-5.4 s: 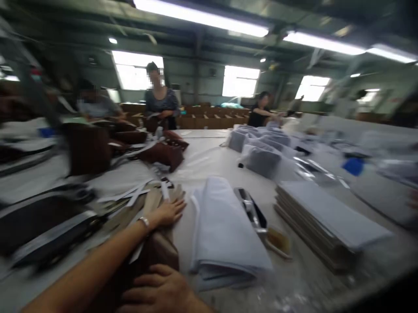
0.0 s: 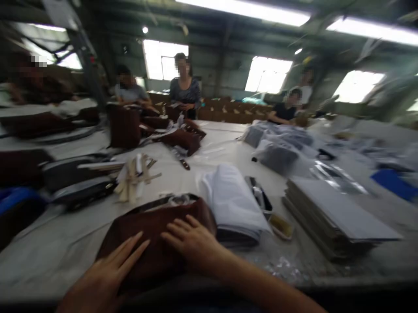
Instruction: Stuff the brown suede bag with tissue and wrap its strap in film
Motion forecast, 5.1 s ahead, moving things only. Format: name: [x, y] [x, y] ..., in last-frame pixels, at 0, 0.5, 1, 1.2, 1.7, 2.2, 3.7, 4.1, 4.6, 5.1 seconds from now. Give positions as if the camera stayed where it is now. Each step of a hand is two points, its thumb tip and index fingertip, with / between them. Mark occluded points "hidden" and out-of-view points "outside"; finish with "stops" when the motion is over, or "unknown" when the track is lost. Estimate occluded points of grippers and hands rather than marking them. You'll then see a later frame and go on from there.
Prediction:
brown suede bag: [157, 239] [165, 234] [164, 229] [160, 230] [162, 231] [162, 231] [151, 228] [159, 222] stops
right hand: [173, 257]/[161, 239] [178, 248]/[158, 241] [178, 243]/[161, 239] [183, 234]/[164, 228] [185, 233]/[167, 231] [169, 246]/[161, 220] [255, 248]/[249, 253] [259, 226]/[259, 209] [264, 229]/[261, 217] [260, 211]/[265, 202]

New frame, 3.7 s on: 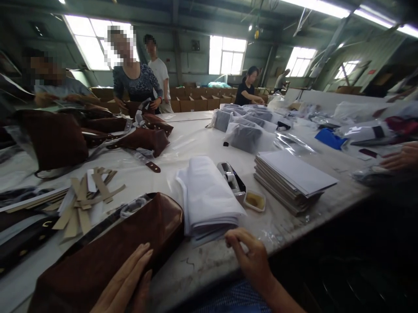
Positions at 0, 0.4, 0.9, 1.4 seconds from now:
brown suede bag: [114, 256] [124, 245] stops
left hand: [143, 277]/[147, 253] [211, 216]/[211, 199] [220, 197]/[221, 188] [225, 205]/[225, 193]
right hand: [230, 237]/[226, 243] [232, 212]/[231, 196] [239, 212]/[236, 200] [234, 195]/[238, 184]

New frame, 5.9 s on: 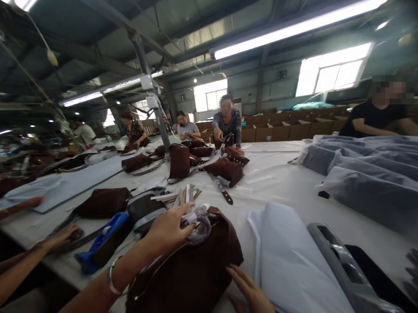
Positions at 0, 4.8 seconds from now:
brown suede bag: [189, 265] [193, 216]
bunch of cardboard strips: [183, 197] [180, 185]
left hand: [190, 226]/[194, 206] [187, 179]/[188, 176]

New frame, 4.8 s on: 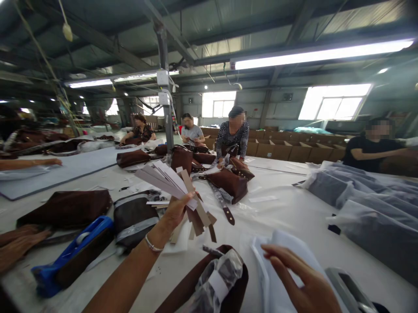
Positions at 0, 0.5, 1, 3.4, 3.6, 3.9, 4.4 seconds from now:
brown suede bag: [209, 285] [209, 285] [209, 285] [209, 285] [209, 285] [209, 285] outside
bunch of cardboard strips: [180, 193] [195, 198] [217, 201] [173, 220] stops
left hand: [195, 192]/[194, 187] [212, 192]/[211, 188] [232, 200]/[229, 196] unknown

